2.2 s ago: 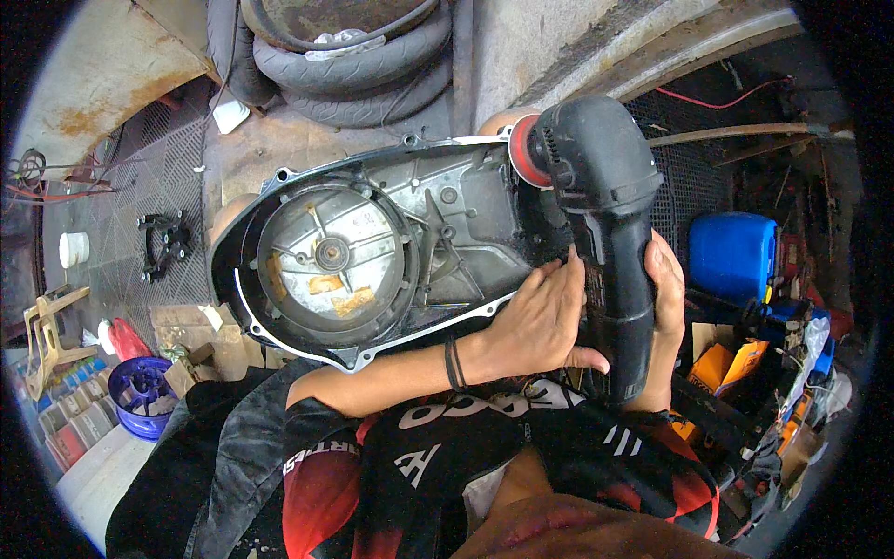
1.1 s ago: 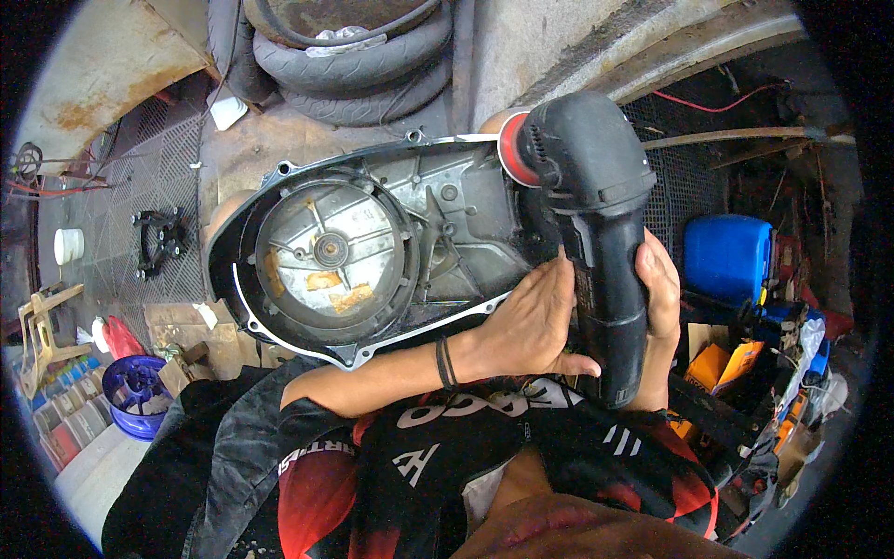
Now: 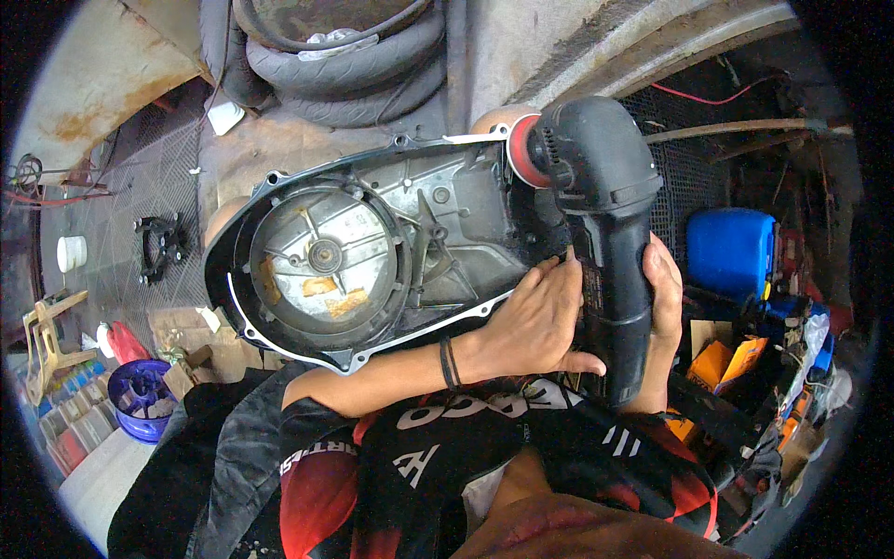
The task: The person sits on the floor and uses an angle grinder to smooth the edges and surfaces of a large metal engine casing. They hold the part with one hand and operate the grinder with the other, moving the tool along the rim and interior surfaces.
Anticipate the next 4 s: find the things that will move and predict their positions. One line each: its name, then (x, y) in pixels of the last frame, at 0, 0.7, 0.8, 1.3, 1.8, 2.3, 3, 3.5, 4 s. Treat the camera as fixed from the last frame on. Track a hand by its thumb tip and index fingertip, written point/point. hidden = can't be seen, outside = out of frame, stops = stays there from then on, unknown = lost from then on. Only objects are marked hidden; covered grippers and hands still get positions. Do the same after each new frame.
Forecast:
left hand: (597, 373)/(571, 258) (597, 373)/(568, 257) (597, 376)/(568, 256) (602, 371)/(574, 251) (599, 373)/(572, 258) (599, 379)/(568, 262) (611, 366)/(590, 250) stops

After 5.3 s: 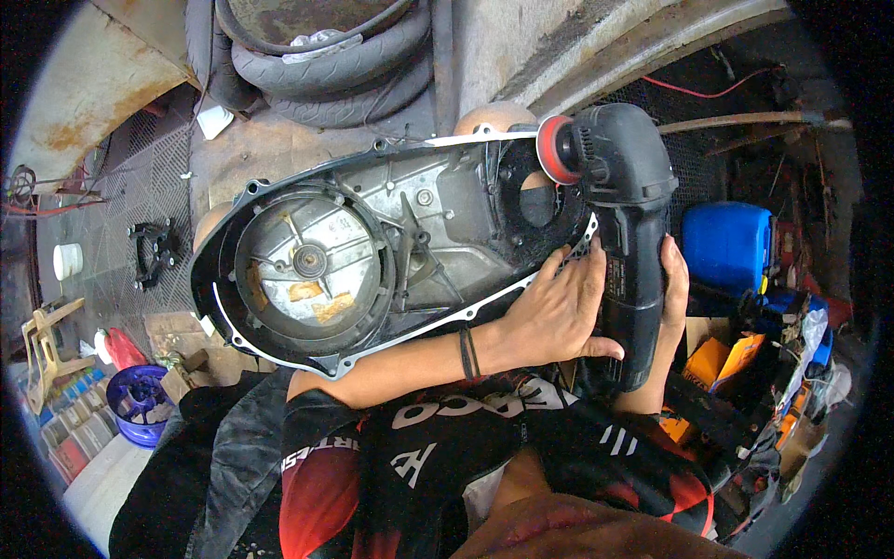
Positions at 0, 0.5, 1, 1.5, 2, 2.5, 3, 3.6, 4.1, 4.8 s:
black angle grinder with red pad: (630, 228) (625, 230) (630, 227) (620, 230) (608, 233) (547, 217) (556, 198) (645, 227) (626, 236) (641, 220)
metal engine casing: (380, 252) (378, 250) (379, 252) (378, 251) (372, 251) (367, 236) (379, 230) (359, 256) stops
smartphone: hidden hidden hidden hidden hidden (261, 319) (261, 319) (283, 299) (275, 284) (274, 287)
left hand: (618, 358)/(593, 247) (614, 363)/(587, 258) (623, 355)/(599, 247) (615, 360)/(589, 254) (605, 370)/(573, 260) (550, 388)/(489, 273) (535, 400)/(476, 275) (272, 283)/(243, 300) (288, 285)/(253, 294) (291, 287)/(255, 294)
right hand: (660, 239)/(629, 222) (659, 245)/(624, 215) (668, 237)/(636, 220) (662, 244)/(623, 210) (649, 252)/(610, 210) (582, 277)/(575, 214) (617, 230)/(562, 209) (699, 303)/(616, 171) (675, 297)/(602, 177) (682, 267)/(630, 169)

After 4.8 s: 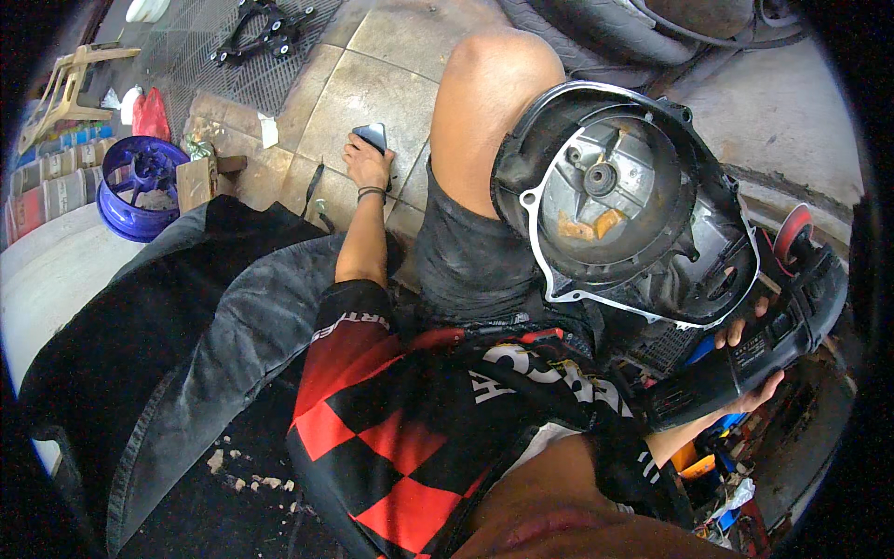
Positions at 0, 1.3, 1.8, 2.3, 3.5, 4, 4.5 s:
black angle grinder with red pad: (773, 337) (766, 335) (765, 333) (761, 337) (754, 339) (757, 319) (743, 303)
left hand: (388, 153)/(347, 136) (366, 166)/(354, 165) (362, 155)/(356, 171) (375, 152)/(355, 159) (367, 159)/(341, 158) (595, 362)/(617, 297) (648, 414)/(720, 320)
right hand: (778, 378)/(783, 304) (775, 376)/(777, 299) (774, 375)/(776, 300) (769, 378)/(768, 305) (764, 381)/(767, 307) (769, 368)/(754, 283) (758, 350)/(737, 287)

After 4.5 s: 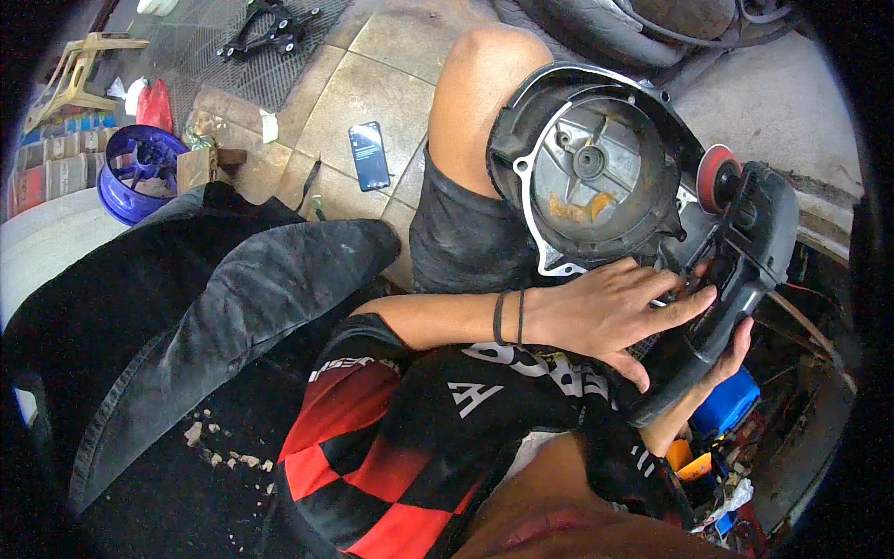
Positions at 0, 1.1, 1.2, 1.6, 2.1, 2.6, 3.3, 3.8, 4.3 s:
black angle grinder with red pad: (733, 281) (720, 273) (722, 276) (721, 267) (717, 264) (718, 262) (721, 270) (722, 264) (724, 273)
metal engine casing: (603, 182) (585, 175) stops
left hand: (640, 395)/(709, 292) (630, 390)/(697, 279) (630, 388)/(697, 277) (635, 386)/(700, 271) (628, 383)/(695, 268) (629, 383)/(696, 267) (633, 381)/(701, 271) (644, 384)/(706, 266) (643, 383)/(707, 275)
right hand: (752, 327)/(726, 266) (738, 311)/(717, 271) (740, 307)/(717, 266) (742, 295)/(721, 256) (740, 293)/(720, 248) (738, 291)/(719, 248) (749, 297)/(717, 259) stops

